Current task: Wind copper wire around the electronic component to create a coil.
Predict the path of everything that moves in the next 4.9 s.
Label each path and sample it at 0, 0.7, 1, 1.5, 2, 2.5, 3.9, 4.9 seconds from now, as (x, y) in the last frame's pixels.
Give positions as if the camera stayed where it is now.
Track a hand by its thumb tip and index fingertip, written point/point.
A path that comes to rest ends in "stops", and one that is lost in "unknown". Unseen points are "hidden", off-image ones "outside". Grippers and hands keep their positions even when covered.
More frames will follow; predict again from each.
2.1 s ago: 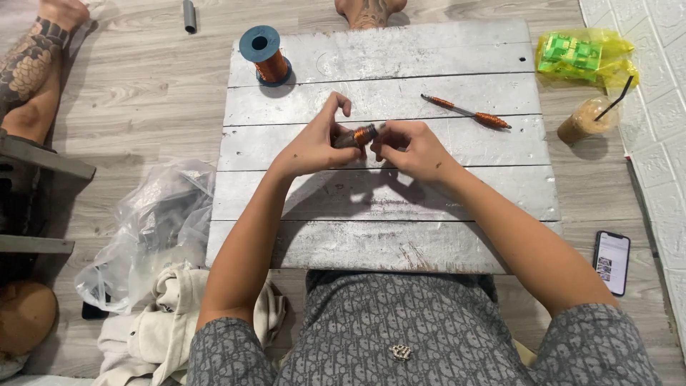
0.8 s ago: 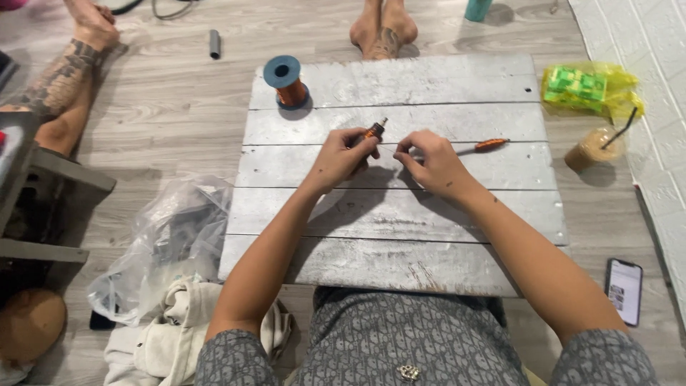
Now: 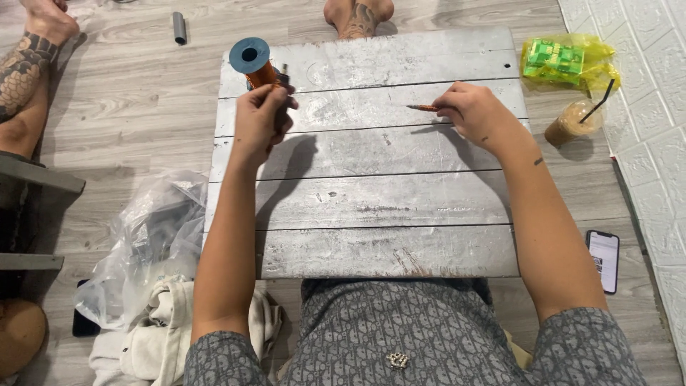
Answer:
dark cylindrical component with copper coil: (280, 99) (257, 96) (272, 97) (345, 130) (359, 166) (355, 144) (352, 163) (335, 123)
thin metal rod wound with copper wire: (445, 109) (468, 97) (462, 100) (473, 108) (473, 108) (473, 108) (473, 108) (424, 140)
left hand: (285, 89)/(293, 91) (259, 78)/(269, 88) (276, 87)/(283, 99) (357, 137)/(356, 130) (365, 185)/(364, 158) (367, 152)/(357, 140) (352, 168)/(367, 114) (353, 127)/(354, 116)
right hand: (435, 111)/(435, 110) (470, 98)/(462, 99) (482, 108)/(470, 112) (367, 148)/(368, 142) (376, 149)/(379, 146) (372, 155)/(373, 154) (379, 157)/(372, 154) (368, 145)/(362, 136)

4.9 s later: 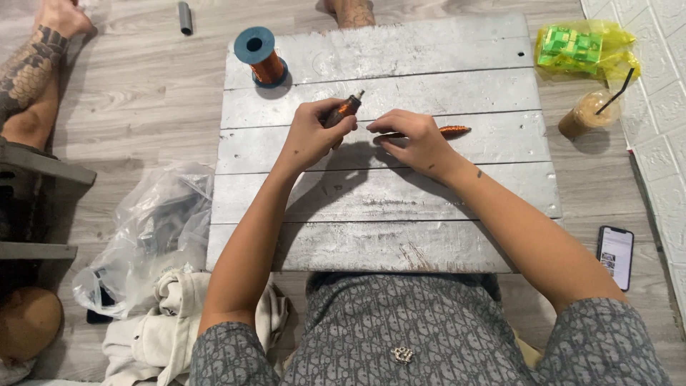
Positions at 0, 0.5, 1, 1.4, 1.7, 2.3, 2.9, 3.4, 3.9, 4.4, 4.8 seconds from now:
dark cylindrical component with copper coil: (340, 115) (288, 90) (167, 88) (127, 102) (167, 97) (339, 123) (376, 175) (353, 127) (375, 175) (355, 125) (373, 170)
thin metal rod wound with copper wire: (431, 133) (428, 112) (492, 75) (490, 65) (473, 84) (475, 110) stops
left hand: (358, 119)/(359, 107) (303, 96)/(305, 87) (177, 79)/(180, 70) (130, 88)/(141, 84) (175, 85)/(181, 76) (354, 135)/(355, 117) (373, 189)/(381, 147) (357, 145)/(345, 102) (377, 191)/(380, 144) (362, 140)/(343, 99) (375, 186)/(374, 144)
right hand: (374, 138)/(367, 128) (419, 113)/(415, 110) (488, 80)/(475, 70) (488, 66)/(487, 73) (479, 87)/(482, 95) (366, 156)/(363, 145) (386, 143)/(392, 138) (376, 153)/(374, 151) (387, 138)/(390, 136) (378, 145)/(376, 144) (383, 139)/(385, 136)

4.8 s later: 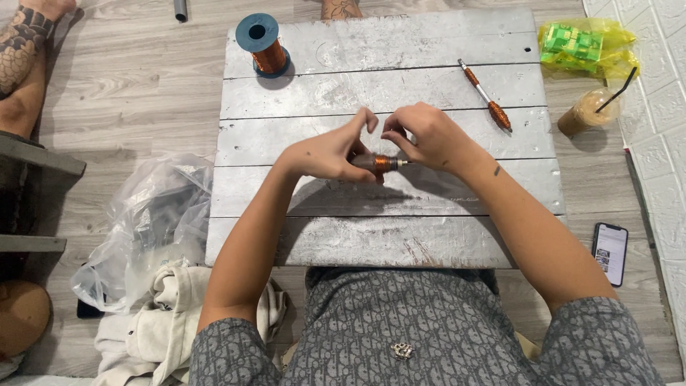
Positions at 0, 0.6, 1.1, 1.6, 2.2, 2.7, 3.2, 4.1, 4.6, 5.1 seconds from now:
dark cylindrical component with copper coil: (373, 163) (359, 120) (376, 166) (350, 121) (368, 170) (362, 145) (365, 126) (365, 110) (366, 118) (362, 119)
thin metal rod wound with copper wire: (486, 96) (486, 96) (486, 96) (486, 96) (486, 96) (486, 96) (486, 96) (443, 144) (438, 142) (432, 140)
left hand: (375, 179)/(375, 136) (365, 137)/(350, 99) (379, 178)/(374, 142) (353, 141)/(344, 98) (359, 181)/(364, 158) (372, 168)/(366, 133) (377, 144)/(357, 119) (373, 119)/(370, 97) (371, 112)/(379, 99) (364, 112)/(376, 100)
right hand: (383, 131)/(386, 129) (378, 137)/(376, 138) (386, 123)/(389, 121) (371, 146)/(369, 144) (385, 139)/(388, 136) (376, 151)/(381, 146) (378, 143)/(385, 141) (384, 128)/(383, 122) stops

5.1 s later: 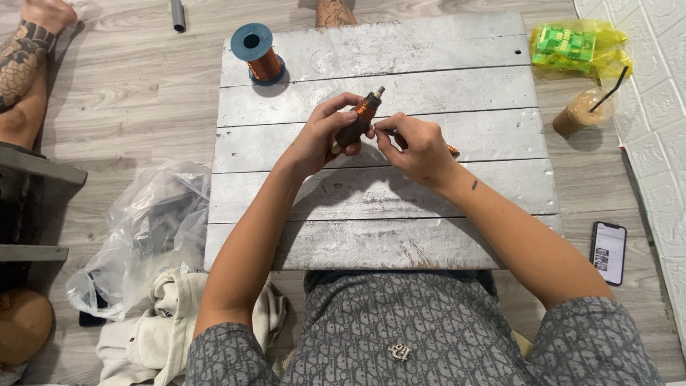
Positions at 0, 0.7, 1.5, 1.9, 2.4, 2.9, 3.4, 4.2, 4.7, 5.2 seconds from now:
dark cylindrical component with copper coil: (356, 122) (363, 124) (358, 126) (357, 126) (359, 129) (317, 102) (247, 82) (201, 80) (281, 88) (355, 121)
thin metal rod wound with copper wire: (418, 140) (412, 140) (408, 142) (408, 142) (406, 141) (400, 131) (445, 95) (491, 74) (464, 81) (481, 110)
left hand: (357, 115)/(370, 104) (366, 122)/(381, 109) (362, 116)/(378, 121) (362, 116)/(374, 121) (367, 125)/(376, 127) (327, 91)/(338, 92) (246, 64)/(257, 59) (192, 61)/(201, 58) (289, 81)/(300, 77) (365, 130)/(371, 116)
right hand: (376, 131)/(377, 129) (376, 130)/(378, 128) (376, 132)/(370, 133) (375, 135)/(365, 133) (373, 132)/(366, 130) (383, 135)/(379, 122) (440, 103)/(425, 89) (477, 69)/(476, 63) (448, 106)/(446, 68) (381, 138)/(375, 147)

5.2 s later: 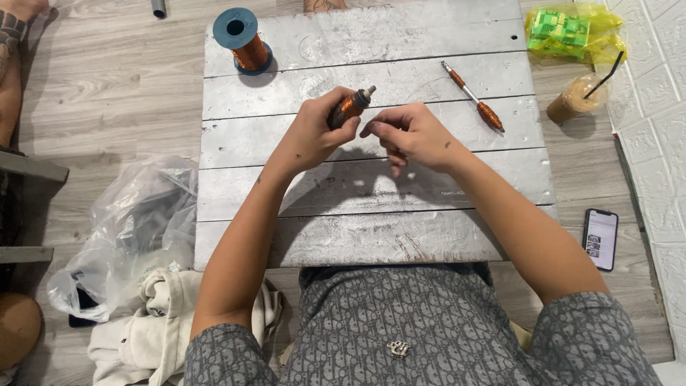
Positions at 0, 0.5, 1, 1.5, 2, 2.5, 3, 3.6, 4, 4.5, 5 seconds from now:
dark cylindrical component with copper coil: (345, 110) (374, 160) (340, 117) (356, 165) (345, 124) (348, 109) (358, 111) (366, 122) (354, 103) (374, 132) (380, 135)
left hand: (356, 120)/(361, 106) (376, 170)/(371, 140) (349, 135)/(333, 102) (359, 186)/(354, 155) (352, 144)/(340, 117) (352, 125)/(340, 98) (367, 127)/(356, 94) (373, 135)/(363, 111) (364, 114)/(347, 93) (378, 146)/(374, 119) (384, 151)/(372, 129)
right hand: (373, 129)/(366, 138) (386, 110)/(385, 111) (367, 142)/(363, 136) (374, 136)/(373, 131) (367, 134)/(365, 131) (369, 130)/(369, 127) (370, 123)/(371, 123) (380, 126)/(386, 121) (378, 118)/(376, 114) (392, 106)/(391, 105) (390, 115)/(389, 111)

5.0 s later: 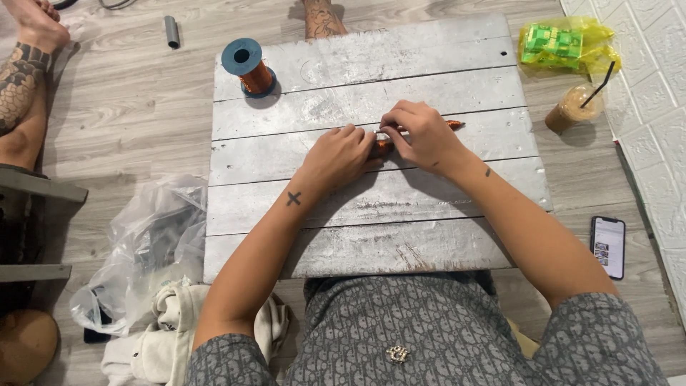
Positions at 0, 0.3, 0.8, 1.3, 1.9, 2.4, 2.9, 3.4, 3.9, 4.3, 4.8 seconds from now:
dark cylindrical component with copper coil: (376, 147) (363, 133) (354, 127) (317, 106) (243, 85) (144, 102) (147, 121) (153, 116) (155, 111) (199, 80) (357, 126)
thin metal rod wound with copper wire: (446, 125) (446, 125) (446, 125) (389, 120) (454, 81) (467, 81) (486, 59) (489, 60) (481, 66) (465, 74) (469, 87)
left hand: (381, 162)/(369, 141) (368, 145)/(354, 125) (368, 131)/(361, 122) (318, 95)/(329, 102) (232, 72)/(253, 77) (127, 91)/(150, 94) (124, 108)/(148, 110) (137, 104)/(158, 110) (147, 100)/(165, 117) (208, 72)/(210, 71) (371, 132)/(363, 114)
right hand: (384, 128)/(383, 124) (376, 141)/(375, 138) (375, 138)/(371, 134) (391, 124)/(385, 120) (452, 84)/(449, 83) (466, 85)/(465, 80) (490, 64)/(489, 60) (492, 66)/(489, 62) (480, 74)/(486, 52) (461, 87)/(474, 42) (379, 138)/(366, 138)

